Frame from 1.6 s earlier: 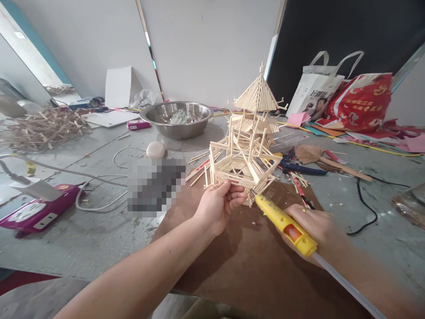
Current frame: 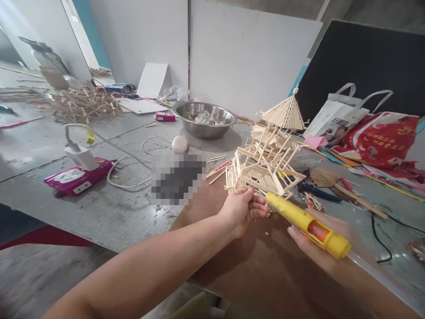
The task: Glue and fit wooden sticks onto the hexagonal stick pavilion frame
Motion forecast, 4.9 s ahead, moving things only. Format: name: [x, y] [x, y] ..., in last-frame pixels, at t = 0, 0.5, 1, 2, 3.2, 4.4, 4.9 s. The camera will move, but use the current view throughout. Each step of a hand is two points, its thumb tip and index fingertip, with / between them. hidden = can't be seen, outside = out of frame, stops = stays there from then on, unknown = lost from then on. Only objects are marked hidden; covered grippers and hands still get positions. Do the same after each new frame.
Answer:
yellow hot glue gun: [307, 225] [285, 215] [272, 212] [269, 211] [269, 212] [419, 192] [358, 181]
left hand: [254, 189]/[259, 193] [264, 212]/[269, 206] [282, 252]/[289, 251] [286, 250]/[290, 254] [285, 250]/[289, 255] [286, 269]/[292, 277] [278, 267]/[287, 277]
right hand: [292, 230]/[300, 235] [275, 221]/[279, 222] [266, 218]/[270, 218] [263, 215]/[271, 220] [263, 217]/[272, 221] outside/[385, 192] unknown

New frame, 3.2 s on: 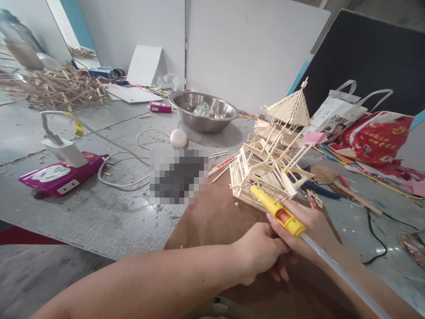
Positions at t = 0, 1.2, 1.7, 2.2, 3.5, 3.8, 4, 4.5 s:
yellow hot glue gun: [278, 211] outside [363, 179] [333, 174] stops
left hand: [297, 251]/[301, 255] [297, 269]/[301, 276] [289, 267]/[296, 276] [288, 270]/[296, 275] [282, 274]/[282, 271] [304, 281]/[300, 272] [304, 280]/[311, 277] [298, 292]/[305, 286]
right hand: [273, 217]/[282, 221] outside/[391, 191] unknown

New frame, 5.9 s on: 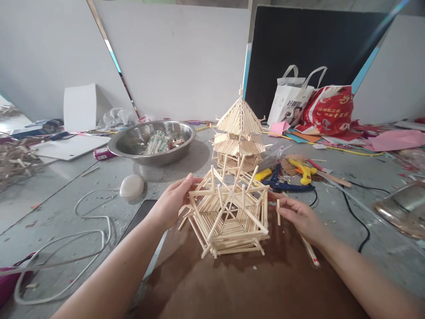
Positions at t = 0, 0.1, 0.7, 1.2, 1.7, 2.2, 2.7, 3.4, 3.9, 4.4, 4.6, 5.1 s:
hexagonal stick pavilion frame: [229, 215] [229, 216] [238, 229] [238, 243] [238, 244] [235, 253] [235, 253] [235, 253] [235, 253] [237, 254] [237, 253] [235, 249]
short wooden stick: [278, 212] [278, 211] [289, 213] [292, 232] [306, 232] [302, 230] [266, 213] [256, 234] [255, 237] [254, 235] [254, 234] [271, 206]
left hand: [195, 175]/[205, 183] [196, 175]/[206, 182] [200, 179]/[212, 182] [209, 191]/[215, 190] [210, 195]/[215, 193] [188, 180]/[198, 175] [207, 220]/[213, 224] [216, 238]/[222, 256] [218, 241]/[229, 256] [221, 241]/[229, 254] [220, 239]/[228, 251] [205, 224]/[201, 233]
right hand: [276, 208]/[278, 215] [276, 208]/[278, 215] [287, 208]/[282, 213] [285, 225]/[281, 231] [299, 227]/[300, 234] [302, 233]/[307, 237] [257, 234]/[259, 235] [256, 245]/[243, 247] [258, 250]/[247, 257] [260, 251]/[247, 258] [271, 245]/[253, 246] [278, 203]/[274, 205]

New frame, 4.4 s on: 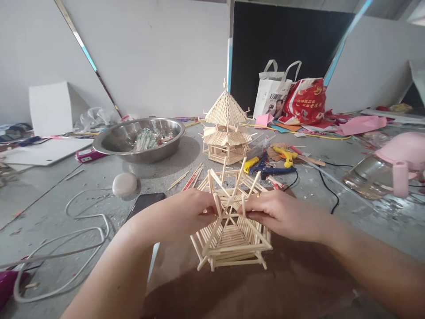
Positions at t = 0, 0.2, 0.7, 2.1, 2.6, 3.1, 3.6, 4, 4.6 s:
hexagonal stick pavilion frame: [230, 225] [230, 224] [229, 221] [229, 222] [227, 223] [227, 221] [227, 223] [222, 228] [227, 227]
short wooden stick: [243, 206] [243, 205] [257, 184] [246, 182] [269, 173] [252, 203] [240, 205] [231, 205] [225, 206]
left hand: [215, 214]/[223, 224] [214, 213]/[222, 223] [200, 202]/[197, 211] [204, 198]/[209, 193] [197, 195]/[202, 185] [192, 204]/[196, 210] [196, 204]/[197, 214] [200, 204]/[218, 206] [208, 204]/[226, 207]
right hand: [248, 217]/[238, 225] [257, 210]/[243, 215] [262, 179]/[259, 182] [248, 174]/[249, 178] [274, 171]/[271, 172] [261, 208]/[254, 205] [250, 209]/[243, 210] [239, 210]/[234, 211] [237, 213]/[226, 217]

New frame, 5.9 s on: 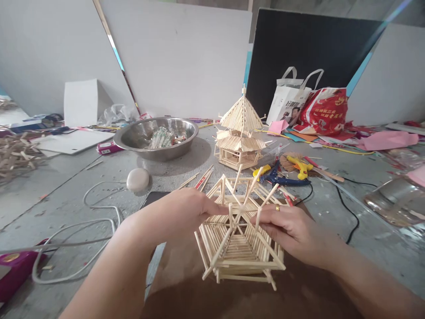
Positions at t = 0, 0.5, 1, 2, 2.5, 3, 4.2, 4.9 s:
short wooden stick: [243, 212] [244, 211] [242, 215] [242, 216] [267, 244] outside [288, 306] [271, 269]
blue ratchet cutter: [284, 180] [284, 180] [284, 180] [284, 180] [284, 180] [284, 180] [285, 163] [395, 157]
right hand: [262, 225]/[252, 229] [275, 226]/[262, 222] [253, 241]/[240, 231] [248, 233]/[239, 227] [292, 266]/[278, 257] outside [288, 174]/[289, 166] [369, 166]/[367, 159]

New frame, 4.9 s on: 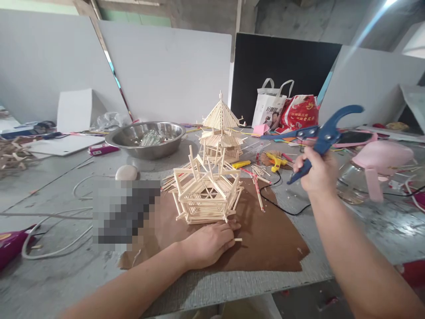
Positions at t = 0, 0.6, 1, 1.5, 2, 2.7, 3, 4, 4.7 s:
short wooden stick: [237, 240] [271, 204] [261, 207] [259, 202] [256, 199] [254, 199] [254, 199] [255, 205] [249, 207]
blue ratchet cutter: [320, 140] [287, 167] [275, 176] [282, 177] [265, 194] [262, 196] [263, 196] [260, 196] [271, 191]
left hand: [234, 243]/[231, 254] [269, 212]/[271, 220] [262, 211]/[262, 226] [261, 205]/[268, 215] [259, 202]/[260, 215] [259, 200]/[256, 215] [259, 200]/[259, 212] [264, 206]/[256, 215] [261, 205]/[256, 207]
right hand: [305, 148]/[306, 144] [289, 181]/[282, 181] [286, 187]/[266, 188] [277, 192]/[271, 180] [270, 209]/[258, 202] [269, 209]/[258, 201] [269, 210]/[259, 203] [268, 206]/[252, 193] [264, 208]/[259, 203]

